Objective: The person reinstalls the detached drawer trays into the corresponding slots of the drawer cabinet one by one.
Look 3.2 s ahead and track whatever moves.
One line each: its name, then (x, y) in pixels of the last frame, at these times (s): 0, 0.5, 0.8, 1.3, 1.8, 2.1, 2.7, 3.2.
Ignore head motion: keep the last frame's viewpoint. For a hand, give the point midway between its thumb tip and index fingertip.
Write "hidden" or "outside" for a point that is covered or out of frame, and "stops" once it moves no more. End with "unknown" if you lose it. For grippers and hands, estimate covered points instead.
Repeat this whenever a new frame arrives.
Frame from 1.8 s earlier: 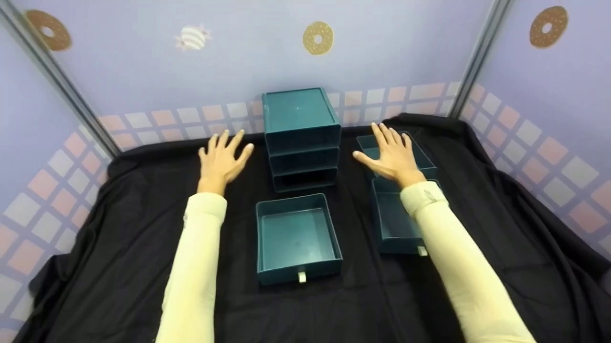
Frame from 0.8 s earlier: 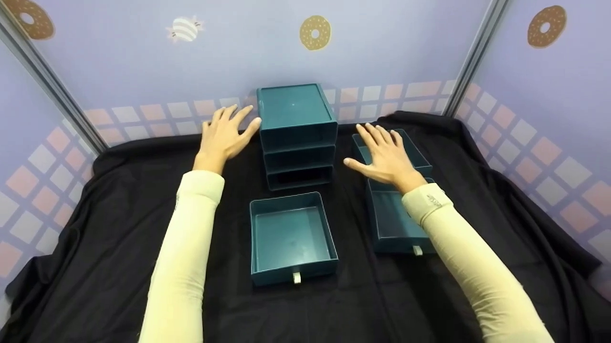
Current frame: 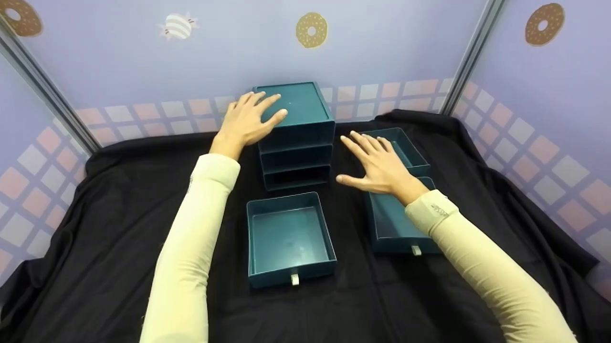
left hand: (280, 102) (290, 102) (291, 101) (297, 96) (301, 97) (301, 103) stops
right hand: (338, 155) (325, 167) (315, 179) (311, 189) (300, 201) (284, 219) (275, 246) (275, 264)

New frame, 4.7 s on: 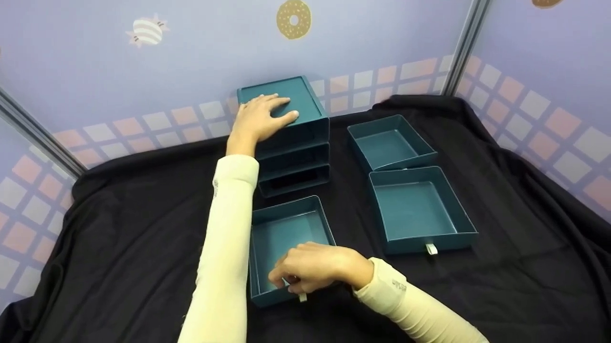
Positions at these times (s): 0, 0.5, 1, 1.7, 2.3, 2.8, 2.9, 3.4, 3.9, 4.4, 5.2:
teal drawer tray: (291, 247) (291, 247) (294, 240) (301, 226) (305, 214) (305, 213) (304, 213) (305, 212) (306, 209) (306, 206) (306, 200)
right hand: (285, 284) (294, 282) (296, 267) (304, 248) (306, 237) (306, 233) (305, 234) (306, 231) (305, 231) (307, 228) (300, 213)

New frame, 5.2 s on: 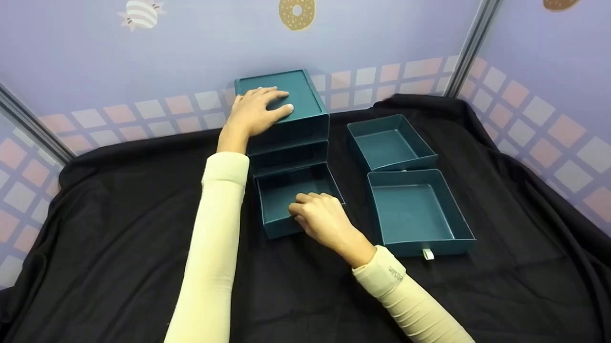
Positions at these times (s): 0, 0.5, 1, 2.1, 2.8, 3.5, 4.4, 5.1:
teal drawer tray: (301, 198) (299, 197) (299, 197) (299, 197) (296, 191) (294, 186) stops
right hand: (295, 212) (290, 211) (284, 217) (287, 227) (290, 218) (291, 215) (289, 211) (280, 206)

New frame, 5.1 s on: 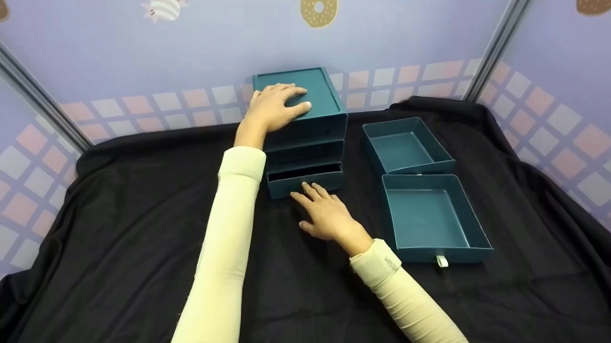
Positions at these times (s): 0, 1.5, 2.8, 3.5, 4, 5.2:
right hand: (292, 204) (288, 197) (289, 185) (292, 184) (294, 184) (333, 188)

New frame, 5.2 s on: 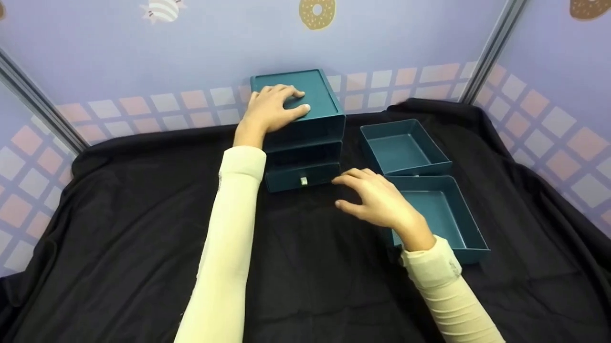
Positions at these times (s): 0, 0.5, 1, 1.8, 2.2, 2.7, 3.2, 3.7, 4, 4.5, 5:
right hand: (331, 190) (364, 202) (410, 251) (440, 246) (439, 246) (440, 247) (436, 248) (434, 249) (434, 249) (431, 250) (424, 251)

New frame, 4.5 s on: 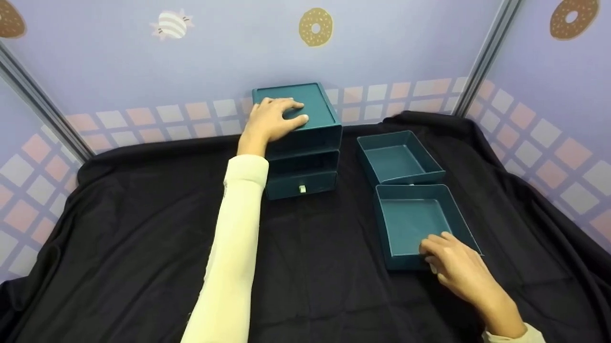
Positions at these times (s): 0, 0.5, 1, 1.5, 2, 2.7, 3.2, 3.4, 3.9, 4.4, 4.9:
teal drawer tray: (427, 227) (423, 228) (410, 230) (393, 226) (379, 224) (357, 220) (345, 217) (341, 214) (334, 216) (319, 209) (313, 203)
right hand: (425, 255) (418, 256) (404, 259) (388, 257) (373, 257) (350, 251) (341, 245) (335, 244) (328, 244) (317, 238) (306, 232)

